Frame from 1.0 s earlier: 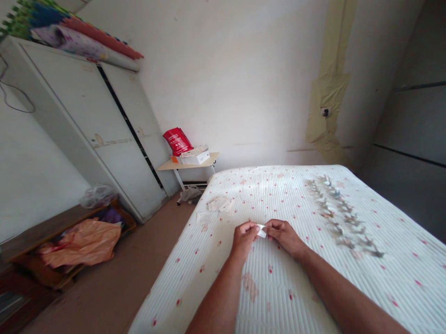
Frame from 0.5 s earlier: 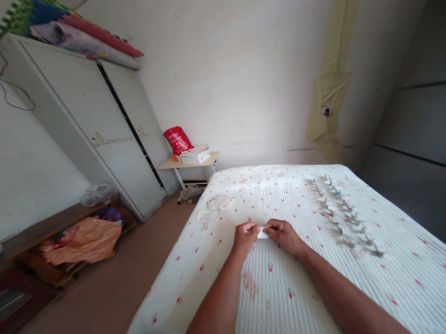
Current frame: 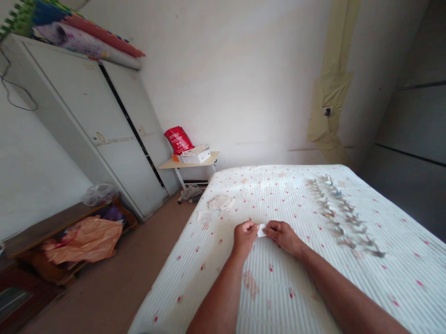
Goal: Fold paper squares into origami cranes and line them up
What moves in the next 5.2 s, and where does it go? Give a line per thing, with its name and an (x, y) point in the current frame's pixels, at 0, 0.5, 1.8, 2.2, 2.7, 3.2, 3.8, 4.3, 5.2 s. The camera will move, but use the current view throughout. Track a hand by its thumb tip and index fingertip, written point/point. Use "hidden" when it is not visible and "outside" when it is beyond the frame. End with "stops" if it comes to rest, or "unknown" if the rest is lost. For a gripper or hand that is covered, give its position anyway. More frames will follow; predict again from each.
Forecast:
left hand: (258, 226)/(258, 233) (257, 234)/(259, 234) (263, 237)/(264, 233) (261, 241)/(264, 232) (262, 241)/(264, 232) (261, 241)/(264, 233) (261, 240)/(262, 230) (255, 239)/(260, 237) (259, 240)/(258, 235)
right hand: (264, 229)/(271, 238) (271, 234)/(269, 236) (272, 236)/(269, 239) (270, 237)/(270, 238) (274, 237)/(270, 238) (274, 236)/(270, 238) (275, 234)/(264, 234) (272, 233)/(263, 235) (270, 233)/(267, 234)

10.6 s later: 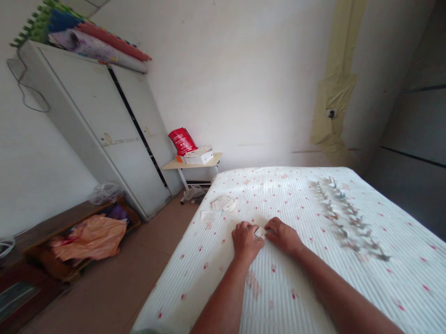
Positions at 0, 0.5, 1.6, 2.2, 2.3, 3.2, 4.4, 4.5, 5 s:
left hand: (260, 239)/(259, 229) (259, 237)/(259, 237) (261, 231)/(260, 230) (261, 231)/(260, 231) (260, 230)/(260, 231) (262, 229)/(264, 231) (258, 231)/(257, 223) (258, 231)/(258, 223) (261, 237)/(261, 222)

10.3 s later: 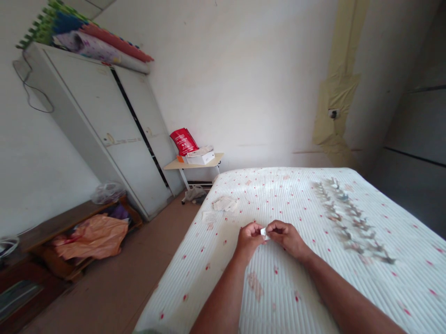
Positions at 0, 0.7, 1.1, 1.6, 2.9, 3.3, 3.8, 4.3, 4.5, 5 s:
right hand: (268, 233)/(269, 235) (267, 232)/(269, 229) (269, 233)/(269, 225) (268, 232)/(268, 226) (277, 231)/(274, 220) (269, 233)/(268, 226) (269, 233)/(268, 224) (270, 234)/(269, 224) (270, 235)/(268, 226) (267, 231)/(268, 221)

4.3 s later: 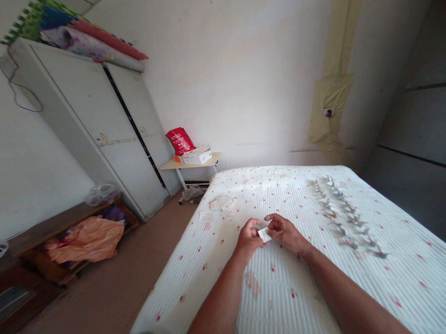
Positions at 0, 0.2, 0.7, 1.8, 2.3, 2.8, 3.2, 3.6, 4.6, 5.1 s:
small folded white paper: (264, 235) (265, 237) (262, 231) (268, 235) (268, 236) (261, 227) stops
left hand: (268, 239)/(262, 226) (267, 234)/(263, 229) (263, 228)/(258, 229) (263, 235)/(266, 229) (267, 239)/(267, 234) (259, 230)/(259, 224) stops
right hand: (267, 232)/(266, 223) (267, 234)/(265, 224) (264, 229)/(265, 220) (268, 230)/(267, 218) (269, 230)/(266, 219) (265, 232)/(263, 228) (265, 229)/(263, 231) (264, 228)/(264, 232) (263, 228)/(265, 227) (264, 226)/(266, 222)

